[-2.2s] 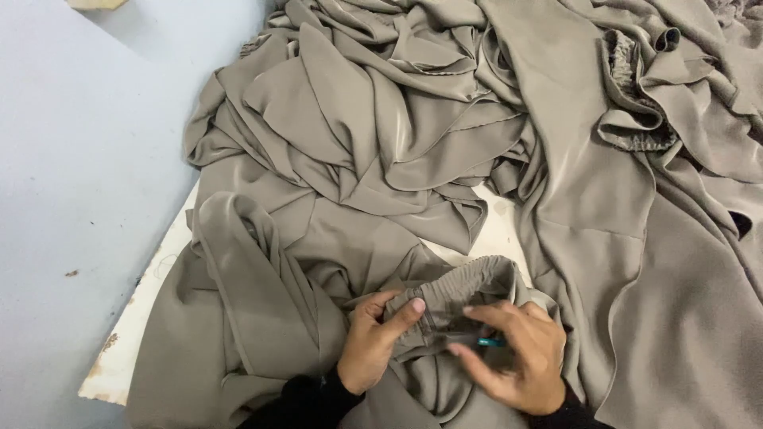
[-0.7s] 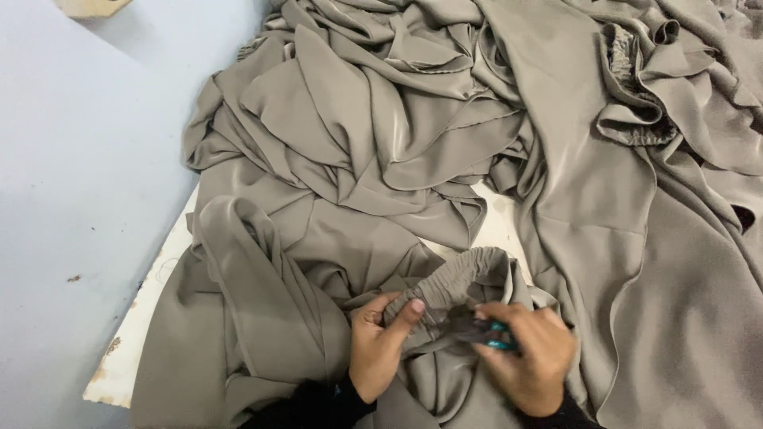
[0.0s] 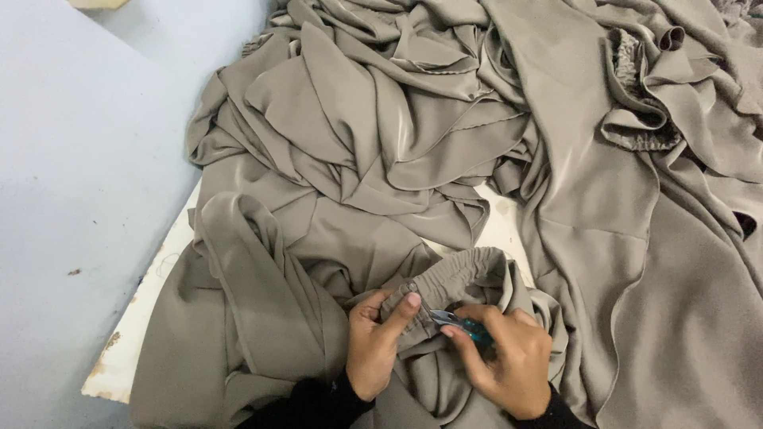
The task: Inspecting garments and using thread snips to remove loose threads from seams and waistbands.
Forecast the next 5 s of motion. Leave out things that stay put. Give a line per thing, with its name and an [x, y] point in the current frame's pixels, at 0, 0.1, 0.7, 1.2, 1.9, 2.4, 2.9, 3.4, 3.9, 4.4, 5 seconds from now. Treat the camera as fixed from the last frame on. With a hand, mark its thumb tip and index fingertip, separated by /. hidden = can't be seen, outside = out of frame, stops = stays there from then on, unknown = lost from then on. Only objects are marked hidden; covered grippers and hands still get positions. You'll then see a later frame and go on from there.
teal thread snips: [461, 324] [464, 326] [458, 351] [516, 378] [463, 322] [466, 316] [457, 320] [460, 313] [459, 320] [471, 349] [495, 321]
left hand: [414, 293]/[398, 324] [413, 292]/[403, 320] [411, 293]/[419, 298] [403, 294]/[416, 285] [428, 318]/[424, 285] [430, 323]/[430, 293] [432, 322]/[429, 288] [430, 319]/[426, 285] [432, 320]/[428, 284] [432, 331]/[436, 292] [431, 317]/[427, 276]
right hand: [445, 327]/[458, 319] [447, 325]/[459, 321] [450, 336]/[439, 311] [478, 385]/[479, 367] [465, 329]/[463, 314] [468, 323]/[468, 309] [455, 327]/[457, 313] [460, 319]/[463, 305] [451, 327]/[450, 309] [474, 320]/[453, 305] [480, 324]/[487, 296]

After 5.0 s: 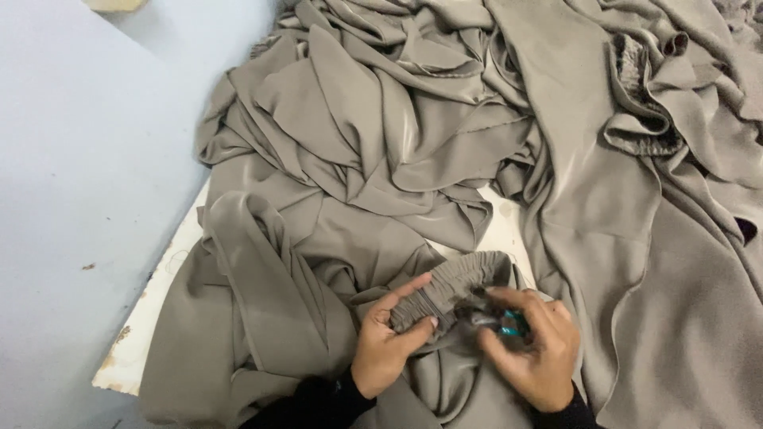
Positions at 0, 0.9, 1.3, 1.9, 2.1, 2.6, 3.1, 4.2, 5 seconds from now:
teal thread snips: [498, 322] [466, 348] [495, 353] [505, 358] [499, 349] [489, 365] [485, 336] [472, 325] [467, 328]
taupe garment with elastic waistband: [444, 334] [442, 331] [444, 331] [444, 338] [443, 339] [441, 344] [438, 340] [441, 349] [442, 352]
left hand: [435, 317]/[432, 277] [453, 344]/[447, 283] [450, 338]/[443, 277] [426, 335]/[436, 275] [417, 337]/[435, 278] [414, 335]/[434, 277] [416, 329]/[435, 274] [436, 335]/[432, 278] [438, 339]/[438, 280]
right hand: [483, 325]/[490, 297] [474, 335]/[449, 318] [462, 334]/[464, 308] [468, 336]/[471, 337] [461, 325]/[468, 300] [463, 335]/[454, 330] [449, 326]/[452, 328] [479, 326]/[481, 320] [469, 328]/[472, 318]

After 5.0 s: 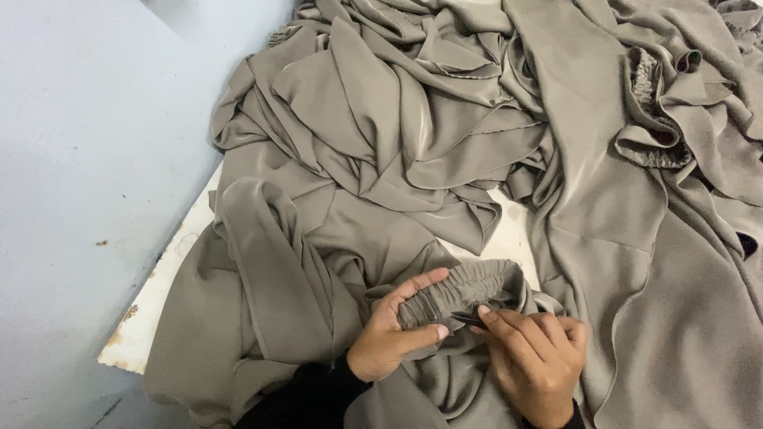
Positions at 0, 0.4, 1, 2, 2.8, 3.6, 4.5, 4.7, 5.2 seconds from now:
teal thread snips: [476, 321] [481, 318] [473, 326] [557, 326] [541, 284] [490, 286] [496, 306] [508, 298] [519, 304]
taupe garment with elastic waistband: [449, 343] [451, 342] [447, 341] [447, 337] [451, 308] [440, 308] stops
left hand: [447, 330]/[448, 273] [445, 327]/[446, 271] [443, 322]/[445, 269] [427, 315]/[438, 286] [447, 275]/[452, 246] [422, 286]/[436, 264] [409, 286]/[427, 262] [414, 293]/[436, 268] [410, 291]/[432, 259]
right hand: [478, 321]/[482, 311] [483, 322]/[487, 310] [467, 329]/[472, 321] [532, 312]/[541, 279] [502, 276]/[503, 280] [457, 285]/[459, 276] [481, 290]/[461, 283] [469, 287]/[471, 287] [492, 289]/[486, 294]

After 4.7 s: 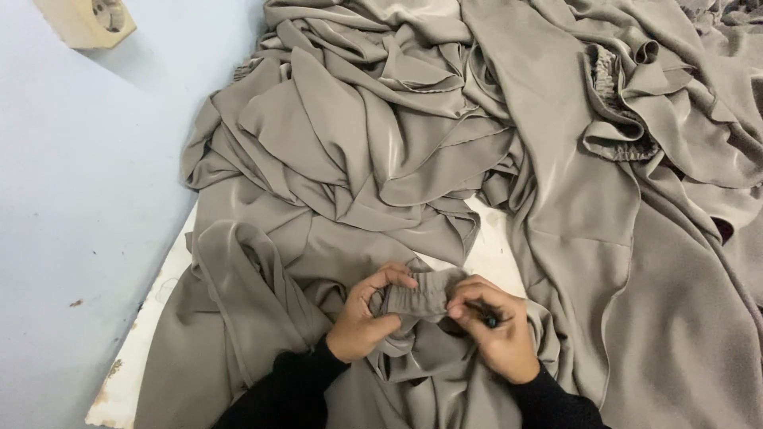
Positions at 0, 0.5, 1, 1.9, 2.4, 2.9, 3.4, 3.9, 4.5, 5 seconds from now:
teal thread snips: [488, 316] [495, 325] [512, 317] [511, 300] [503, 306] [508, 283] [483, 295] [488, 324] [531, 298] [491, 350]
taupe garment with elastic waistband: [423, 334] [420, 333] [423, 337] [425, 328] [443, 339] [441, 340] [444, 350] [440, 355] [444, 356] [433, 346]
left hand: [396, 319]/[414, 292] [392, 317]/[410, 282] [394, 318]/[415, 285] [368, 291]/[384, 261] [431, 337]/[429, 258] [412, 332]/[444, 306] [446, 334]/[442, 292] [432, 323]/[423, 322] [436, 328]/[424, 328] [402, 318]/[422, 294]
right hand: [448, 309]/[450, 309] [467, 312]/[463, 316] [488, 301]/[474, 322] [475, 299]/[473, 300] [469, 302]/[463, 304] [483, 283]/[480, 280] [460, 293]/[463, 303] [447, 320]/[446, 298] [518, 308]/[506, 285] [453, 332]/[455, 309]

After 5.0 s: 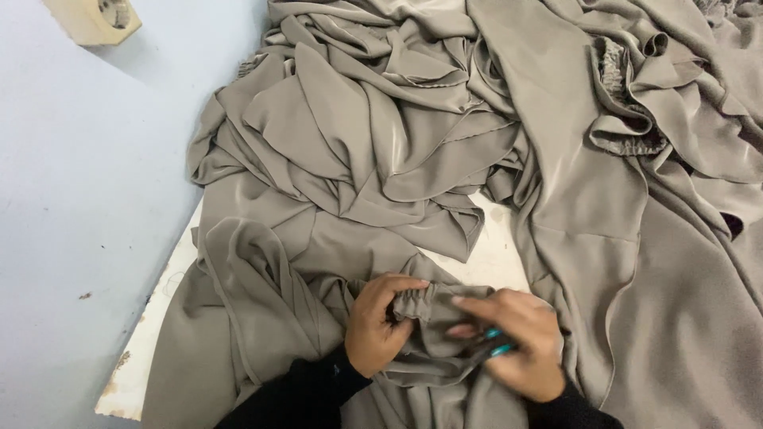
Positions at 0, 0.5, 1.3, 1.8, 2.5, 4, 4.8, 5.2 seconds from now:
teal thread snips: [491, 343] [500, 329] [457, 408] [606, 302] [489, 267] [486, 328] [466, 334] [480, 298]
taupe garment with elastic waistband: [434, 340] [446, 346] [425, 338] [448, 349] [437, 352] [429, 344] [429, 355] [427, 344]
left hand: [403, 312]/[423, 287] [441, 338]/[437, 291] [425, 322]/[431, 290] [430, 330]/[454, 310] [416, 340]/[446, 324] [405, 326]/[417, 277] [406, 341]/[444, 297] [418, 319]/[413, 280]
right hand: [453, 325]/[455, 302] [483, 312]/[476, 319] [460, 394]/[429, 403] [614, 302]/[597, 266] [470, 261]/[451, 257] [465, 321]/[479, 313] [440, 329]/[458, 326] [442, 310]/[445, 283]

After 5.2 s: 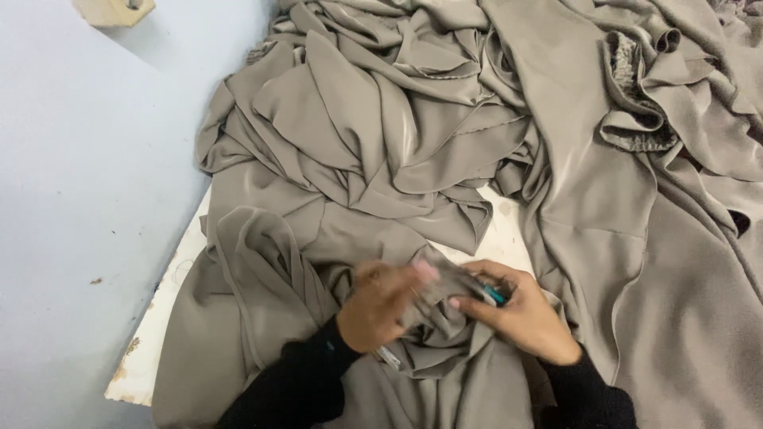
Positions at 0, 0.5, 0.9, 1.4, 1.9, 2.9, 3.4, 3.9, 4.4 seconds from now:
teal thread snips: [491, 292] [503, 281] [487, 301] [469, 312] [474, 306] [487, 321] [477, 304] [481, 303] [466, 351]
left hand: [428, 312]/[426, 272] [432, 301]/[432, 295] [426, 286]/[421, 298] [430, 297]/[433, 303] [431, 301]/[432, 305] [450, 330]/[437, 320] [441, 307]/[423, 306] [437, 304]/[425, 300] [423, 308]/[447, 327]
right hand: [453, 303]/[456, 276] [472, 278]/[473, 284] [468, 308]/[485, 288] [455, 319]/[465, 305] [462, 311]/[471, 298] [475, 317]/[453, 305] [455, 299]/[474, 299] [458, 303]/[479, 302] [470, 319]/[459, 311]

